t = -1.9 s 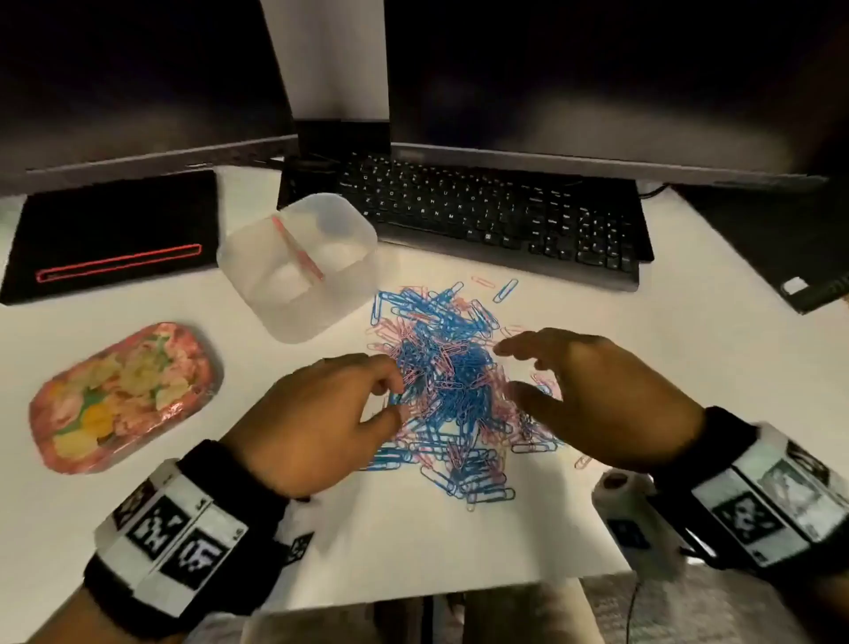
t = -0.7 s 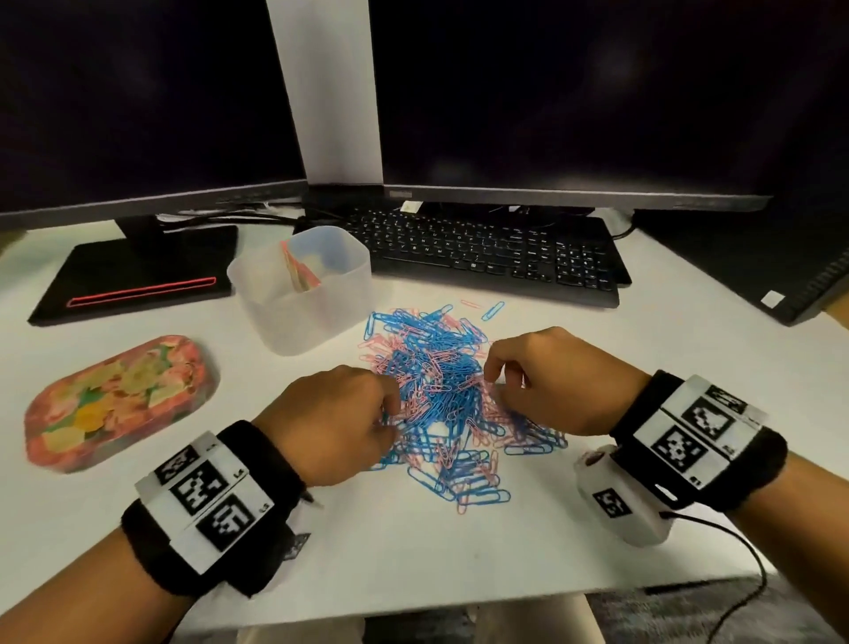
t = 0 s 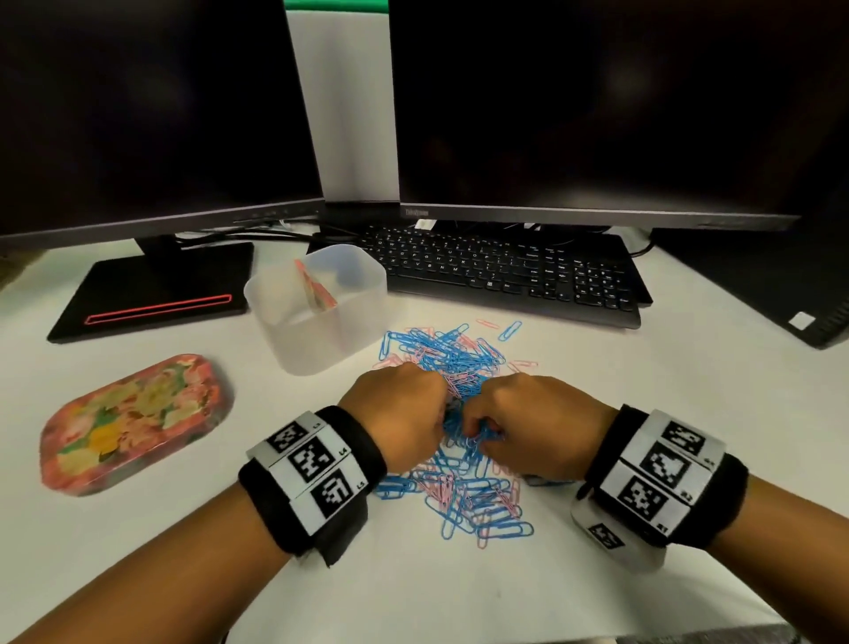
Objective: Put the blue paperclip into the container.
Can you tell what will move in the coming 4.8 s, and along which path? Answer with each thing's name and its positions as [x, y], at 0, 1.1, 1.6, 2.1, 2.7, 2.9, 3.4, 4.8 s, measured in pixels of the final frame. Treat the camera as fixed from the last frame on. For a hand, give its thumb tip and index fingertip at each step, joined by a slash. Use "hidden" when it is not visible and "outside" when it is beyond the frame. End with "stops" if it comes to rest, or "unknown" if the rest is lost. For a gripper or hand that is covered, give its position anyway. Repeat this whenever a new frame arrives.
blue paperclip: hidden [375, 298] [247, 333] [237, 356] [225, 384] stops
left hand: [439, 417]/[434, 417] [291, 296]/[284, 303] [259, 375]/[256, 380] [276, 376]/[274, 352] [374, 458]/[376, 469] [366, 446]/[370, 451] [364, 404]/[390, 391] [201, 302]/[221, 309]
right hand: [482, 442]/[462, 435] [406, 305]/[393, 312] [270, 321]/[254, 334] [390, 332]/[377, 337] [471, 492]/[460, 483] [480, 463]/[476, 471] [446, 455]/[445, 442] [335, 309]/[324, 310]

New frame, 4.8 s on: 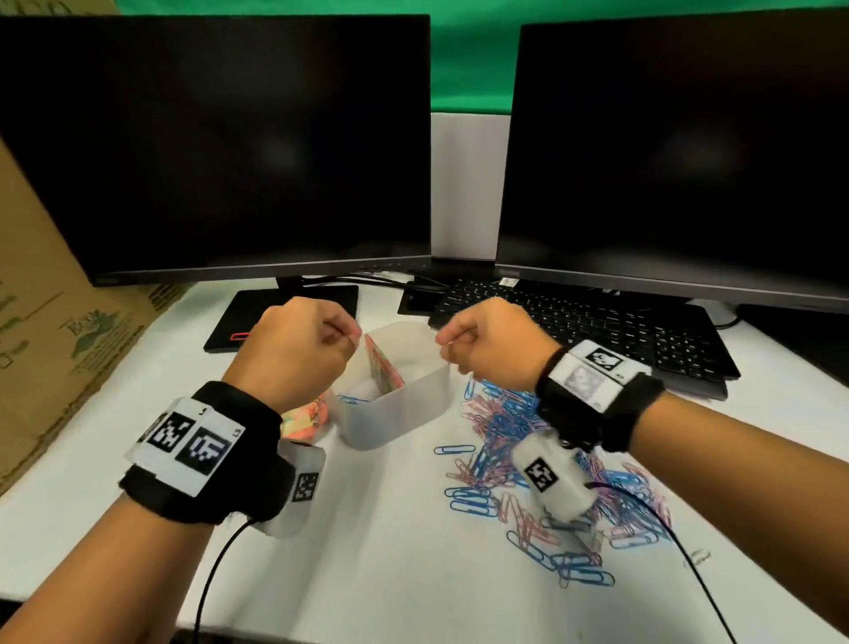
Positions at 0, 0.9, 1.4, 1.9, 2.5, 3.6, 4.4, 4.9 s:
blue paperclip: hidden hidden hidden hidden [584, 516] [376, 347] hidden hidden
left hand: [353, 333]/[366, 339] [471, 498]/[479, 503] [465, 480]/[470, 493] [464, 489]/[462, 495] [459, 470]/[469, 477] [343, 340]/[362, 354] [464, 416]/[471, 415] [445, 440]/[450, 443]
right hand: [445, 349]/[436, 349] [582, 566]/[574, 563] [587, 514]/[584, 524] [592, 487]/[578, 497] [575, 524]/[574, 531] [378, 358]/[387, 375] [528, 420]/[511, 419] [576, 470]/[553, 471]

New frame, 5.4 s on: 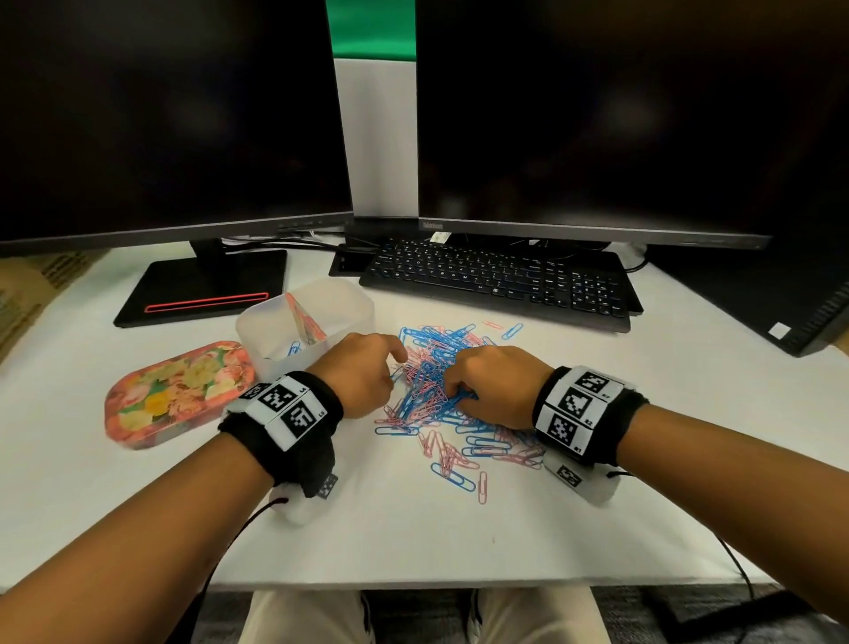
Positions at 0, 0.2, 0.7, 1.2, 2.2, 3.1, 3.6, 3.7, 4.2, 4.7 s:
small bunch of blue paperclips: hidden hidden hidden hidden [496, 345] [390, 290] [270, 305] [282, 343] hidden hidden
left hand: [386, 376]/[407, 363] [382, 381]/[406, 377] [423, 371]/[430, 381] [431, 371]/[438, 373] [455, 384]/[453, 384] [290, 276]/[302, 291] [245, 285]/[265, 296] [244, 283]/[265, 291] [378, 329]/[387, 334] [379, 415]/[394, 418]
right hand: [461, 402]/[451, 396] [464, 387]/[463, 398] [453, 396]/[447, 400] [470, 351]/[469, 356] [500, 338]/[487, 332] [402, 284]/[388, 280] [285, 301]/[264, 292] [295, 293]/[273, 282] [462, 321]/[450, 324] [459, 478]/[452, 478]

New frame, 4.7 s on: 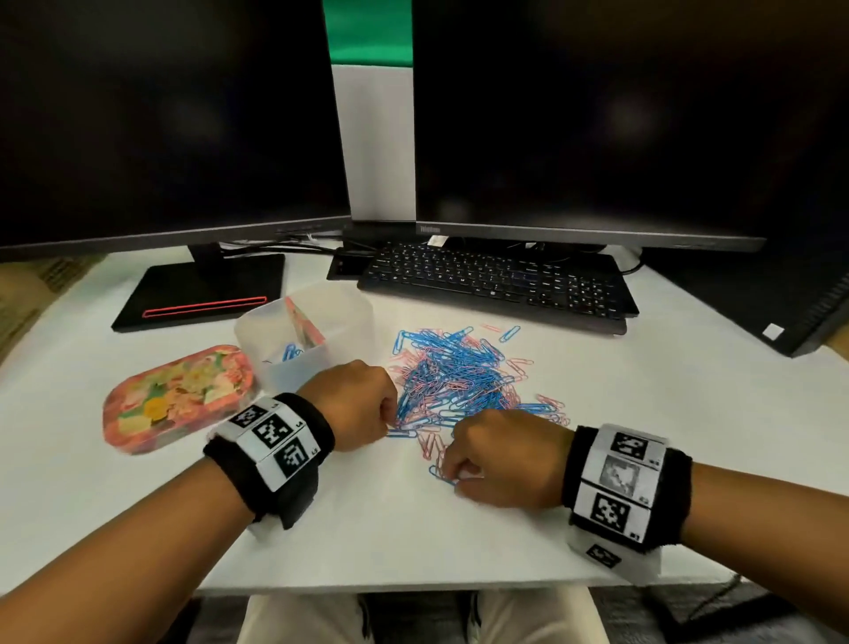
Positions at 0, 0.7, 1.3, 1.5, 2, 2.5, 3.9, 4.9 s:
left hand: [378, 418]/[393, 421] [387, 420]/[387, 424] [379, 396]/[406, 374] [389, 388]/[419, 386] [409, 412]/[414, 414] [401, 402]/[410, 405] [274, 322]/[296, 311] [389, 392]/[395, 397]
right hand: [458, 480]/[451, 480] [468, 447]/[444, 452] [512, 392]/[477, 395] [504, 401]/[481, 401] [467, 441]/[436, 439] [463, 440]/[439, 436] [337, 315]/[323, 317] [479, 430]/[476, 434]

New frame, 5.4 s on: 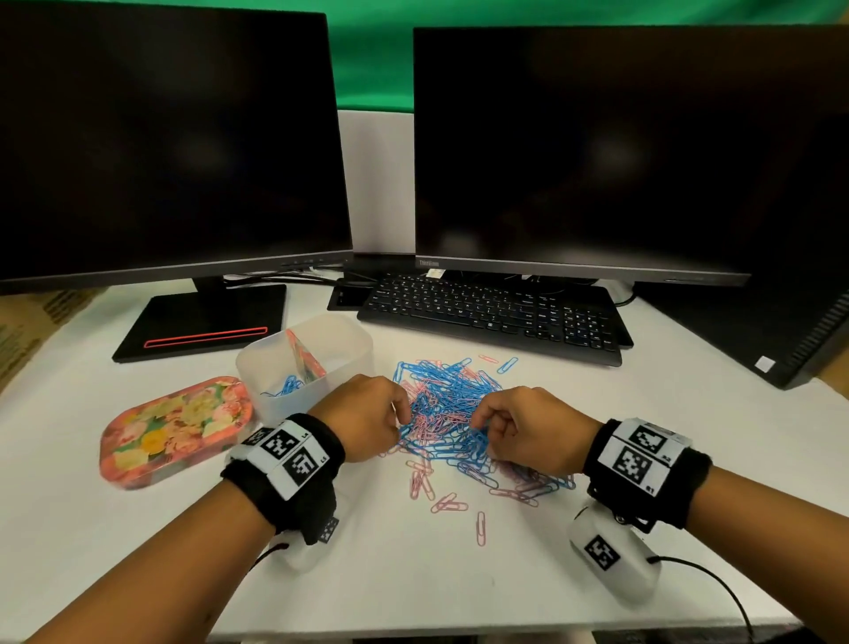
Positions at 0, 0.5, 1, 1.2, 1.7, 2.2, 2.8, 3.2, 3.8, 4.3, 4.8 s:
blue paperclip: hidden hidden hidden hidden hidden [392, 408] [270, 377] hidden hidden hidden hidden
left hand: [392, 430]/[410, 426] [416, 444]/[421, 451] [375, 410]/[400, 404] [374, 410]/[393, 400] [390, 428]/[393, 434] [376, 407]/[390, 409] [260, 360]/[278, 365] [255, 359]/[282, 338] [340, 383]/[355, 377] [436, 446]/[452, 450] [426, 451]/[433, 460]
right hand: [495, 441]/[473, 434] [486, 424]/[469, 410] [451, 444]/[451, 442] [456, 441]/[461, 447] [457, 418]/[460, 422] [462, 402]/[460, 413] [326, 343]/[327, 356] [294, 354]/[299, 351] [402, 368]/[383, 369] [540, 445]/[522, 459] [560, 483]/[548, 493]

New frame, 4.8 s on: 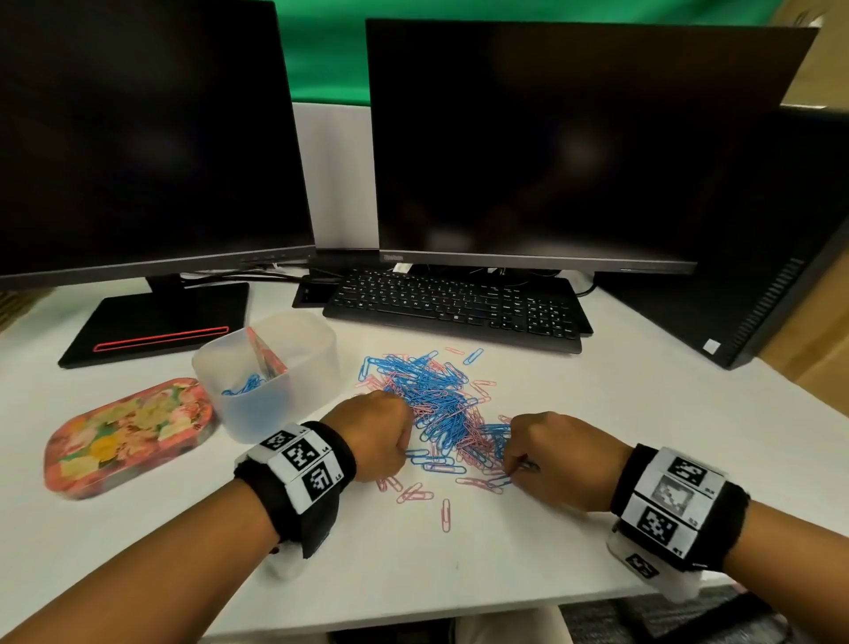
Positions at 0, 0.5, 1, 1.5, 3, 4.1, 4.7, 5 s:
left hand: [391, 443]/[399, 451] [395, 414]/[424, 411] [400, 408]/[428, 398] [423, 430]/[426, 436] [356, 388]/[378, 398] [205, 347]/[229, 340] [365, 373]/[379, 369] [408, 430]/[437, 395]
right hand: [521, 467]/[510, 477] [524, 480]/[519, 491] [522, 468]/[494, 476] [517, 466]/[508, 477] [455, 433]/[430, 442] [243, 337]/[233, 335] [447, 357]/[421, 363] [472, 417]/[436, 390]

